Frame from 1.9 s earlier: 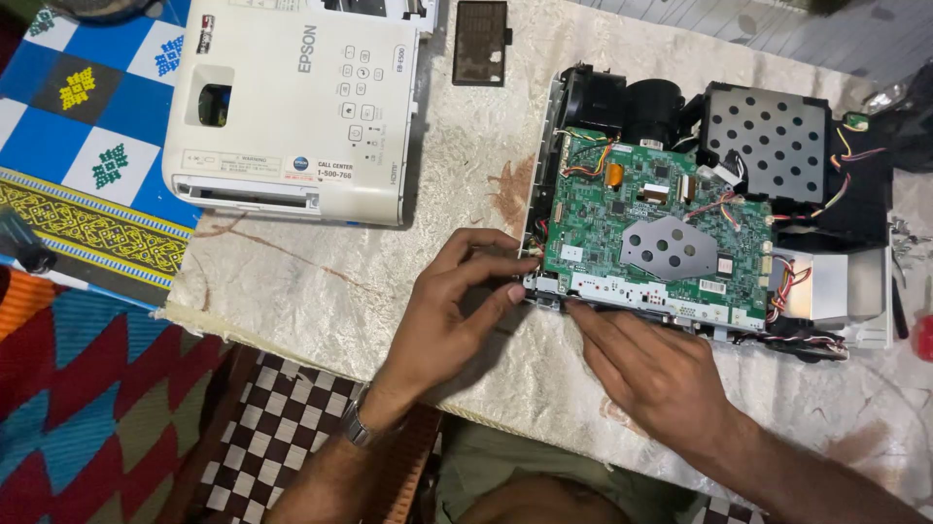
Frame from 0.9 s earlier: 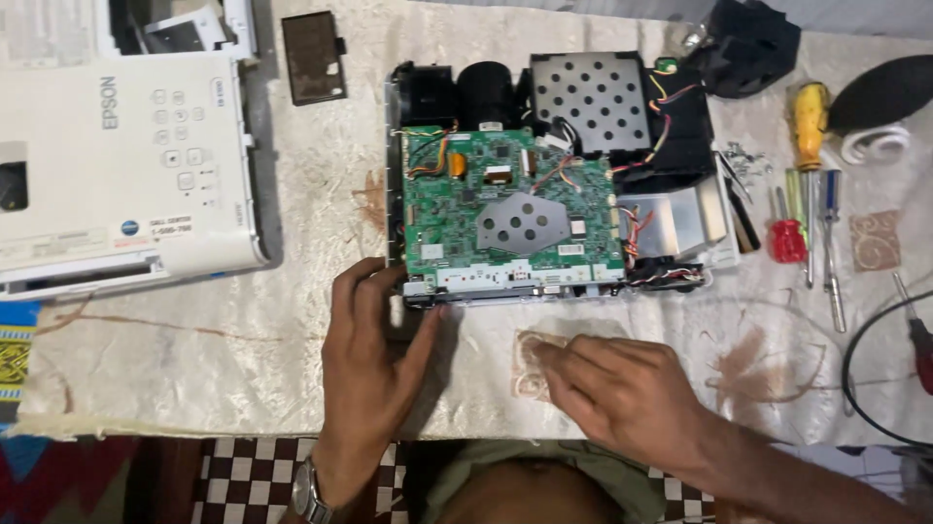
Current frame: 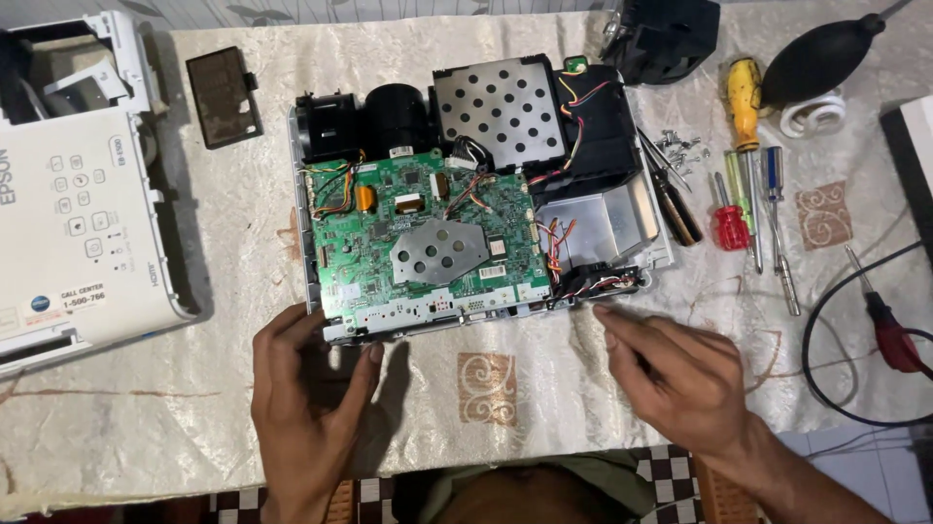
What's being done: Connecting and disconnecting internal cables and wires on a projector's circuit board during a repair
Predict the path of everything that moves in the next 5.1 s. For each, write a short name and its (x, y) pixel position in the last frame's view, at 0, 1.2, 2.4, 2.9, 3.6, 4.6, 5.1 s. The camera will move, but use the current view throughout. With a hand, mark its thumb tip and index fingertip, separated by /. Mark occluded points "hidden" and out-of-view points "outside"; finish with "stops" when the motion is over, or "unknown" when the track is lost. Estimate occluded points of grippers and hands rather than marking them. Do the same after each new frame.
left hand: (368, 353)/(322, 312) (305, 334)/(309, 307) (385, 222)/(385, 192) (488, 214)/(450, 179) (441, 173)/(435, 166) (446, 163)/(445, 152) (450, 166)/(445, 163)
right hand: (617, 331)/(604, 310) (591, 336)/(582, 312) (476, 139)/(472, 117) (489, 136)/(481, 121) (472, 143)/(460, 126) (463, 163)/(487, 151) (471, 168)/(484, 161)

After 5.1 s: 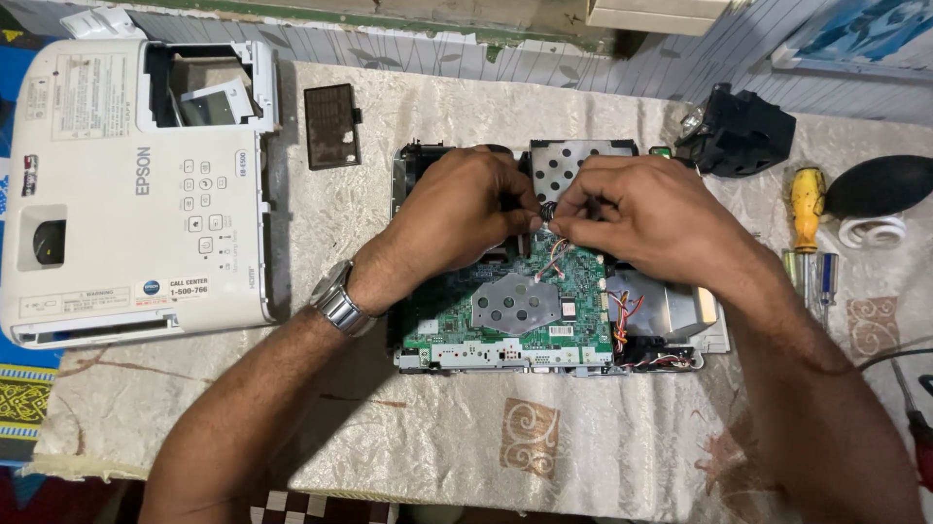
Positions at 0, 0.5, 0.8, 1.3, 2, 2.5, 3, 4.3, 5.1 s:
black wire bundle with white connector: (545, 213) (545, 216) (546, 214) (530, 202) (492, 198) (494, 200) hidden hidden hidden
left hand: (537, 226)/(532, 222) (537, 222)/(533, 223) (534, 222)/(531, 219) (528, 195)/(529, 193) (499, 166)/(490, 168) (506, 171)/(499, 169) (508, 177)/(504, 174) (513, 183)/(506, 182) (508, 195)/(504, 194)
right hand: (558, 232)/(569, 226) (558, 229)/(563, 231) (549, 234)/(574, 208) (548, 231)/(549, 214) (531, 265)/(520, 250) (533, 271)/(524, 247) (541, 274)/(530, 250) (534, 264)/(517, 231) (531, 259)/(516, 229)

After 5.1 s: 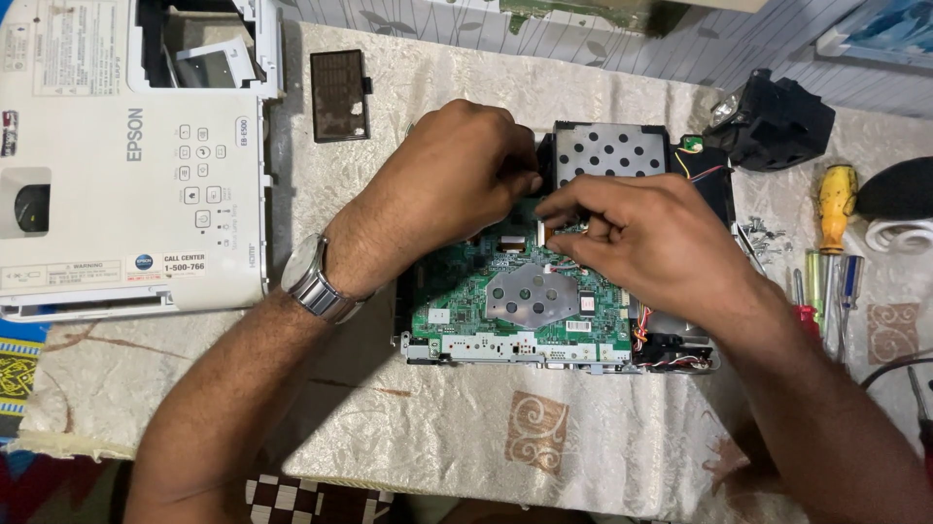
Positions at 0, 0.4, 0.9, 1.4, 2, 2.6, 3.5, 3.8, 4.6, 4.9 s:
left hand: (530, 179)/(526, 178) (509, 201)/(522, 199) (498, 181)/(514, 178) (511, 186)/(511, 173) (494, 161)/(490, 158) (474, 277)/(496, 250) (503, 289)/(514, 252) stops
right hand: (551, 249)/(537, 216) (560, 252)/(543, 213) (564, 246)/(541, 236) (593, 231)/(532, 240) (546, 242)/(531, 212) (538, 241)/(527, 214) stops

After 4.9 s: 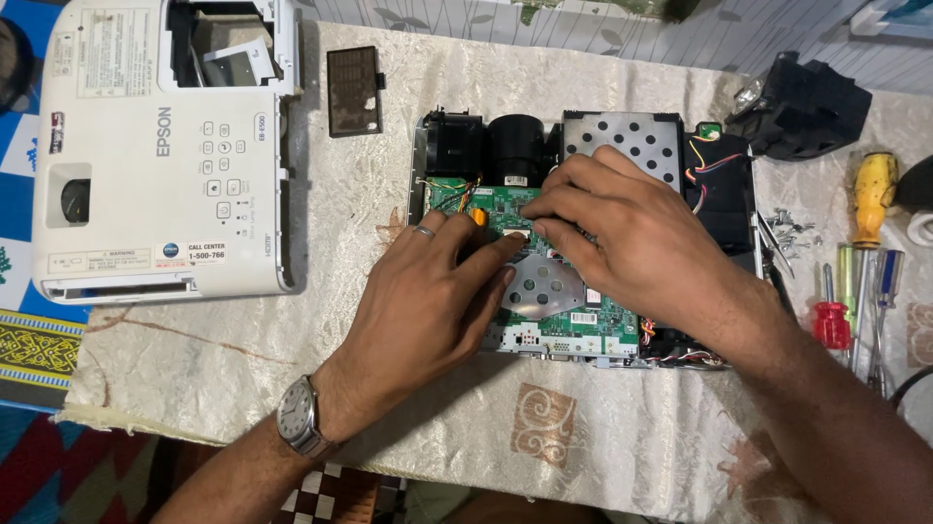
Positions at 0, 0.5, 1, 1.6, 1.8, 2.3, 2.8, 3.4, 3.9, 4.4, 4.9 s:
left hand: (509, 275)/(516, 235) (495, 268)/(495, 232) (492, 274)/(498, 237) (492, 273)/(496, 235) (493, 275)/(497, 239) (494, 281)/(503, 240) (494, 275)/(500, 242) (500, 271)/(500, 238) (499, 271)/(499, 239) (500, 272)/(500, 239) (442, 253)/(443, 226)
right hand: (536, 228)/(525, 209) (534, 231)/(524, 211) (534, 251)/(531, 233) (529, 247)/(527, 230) (528, 248)/(530, 228) (529, 250)/(518, 230) (544, 238)/(532, 215) (532, 242)/(527, 214) (543, 247)/(519, 226) (559, 267)/(522, 232) (524, 247)/(515, 219)

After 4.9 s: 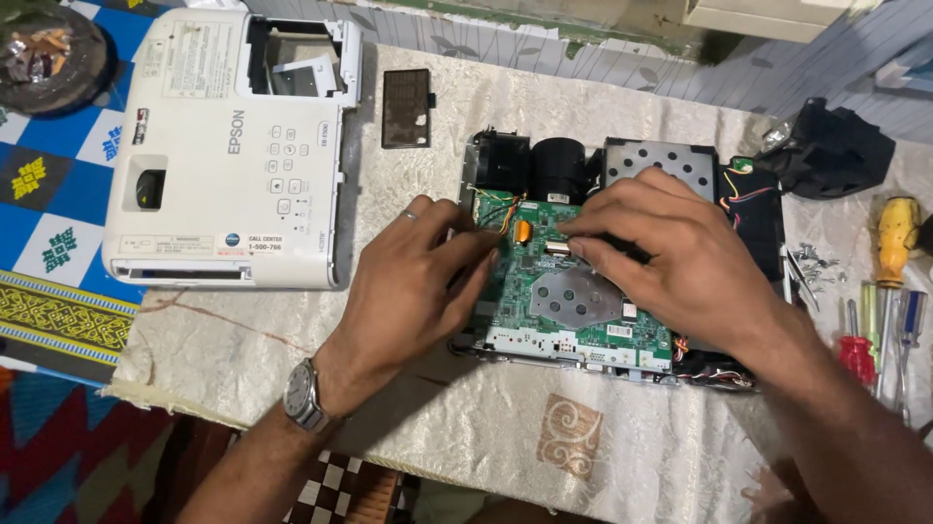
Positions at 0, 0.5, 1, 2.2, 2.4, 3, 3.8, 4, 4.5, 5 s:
thin red and white wire with plug: hidden hidden hidden hidden hidden hidden (627, 253) (627, 253) (627, 253) (654, 245)
left hand: (496, 257)/(498, 232) (492, 265)/(496, 240) (498, 264)/(507, 238) (497, 265)/(510, 239) (497, 265)/(510, 238) (500, 271)/(515, 232) (490, 276)/(507, 240) (489, 276)/(502, 244) (578, 290)/(588, 256) (606, 284)/(648, 257)
right hand: (572, 257)/(564, 231) (523, 251)/(518, 231) (528, 251)/(525, 234) (525, 248)/(526, 218) (527, 248)/(522, 209) (548, 243)/(526, 206) (697, 245)/(697, 233) (704, 300)/(694, 282) (674, 268)/(668, 252) (704, 268)/(697, 253)

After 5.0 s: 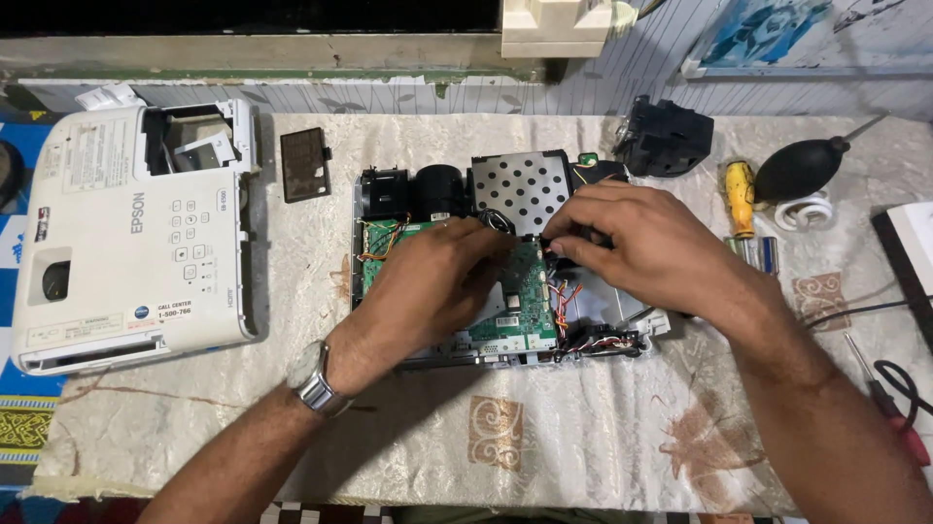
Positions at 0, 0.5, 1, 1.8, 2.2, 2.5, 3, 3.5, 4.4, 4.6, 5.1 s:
thin red and white wire with plug: (523, 240) (507, 245) (514, 237) (528, 227) (535, 222) (535, 223) (530, 228) (527, 231) stops
left hand: (479, 281)/(509, 250) (496, 250)/(514, 226) (481, 252)/(506, 231) (495, 240)/(519, 229) (483, 250)/(522, 223) (478, 262)/(522, 225) (496, 247)/(521, 222) (502, 254)/(541, 239) (481, 238)/(497, 224) (495, 235)/(498, 220) (501, 243)/(496, 212)
right hand: (554, 249)/(551, 238) (527, 274)/(527, 261) (533, 239)/(529, 233) (547, 223)/(544, 219) (552, 223)/(547, 216) (552, 226)/(548, 217) (555, 228)/(549, 217) (568, 244)/(557, 226) (535, 243)/(530, 229) stops

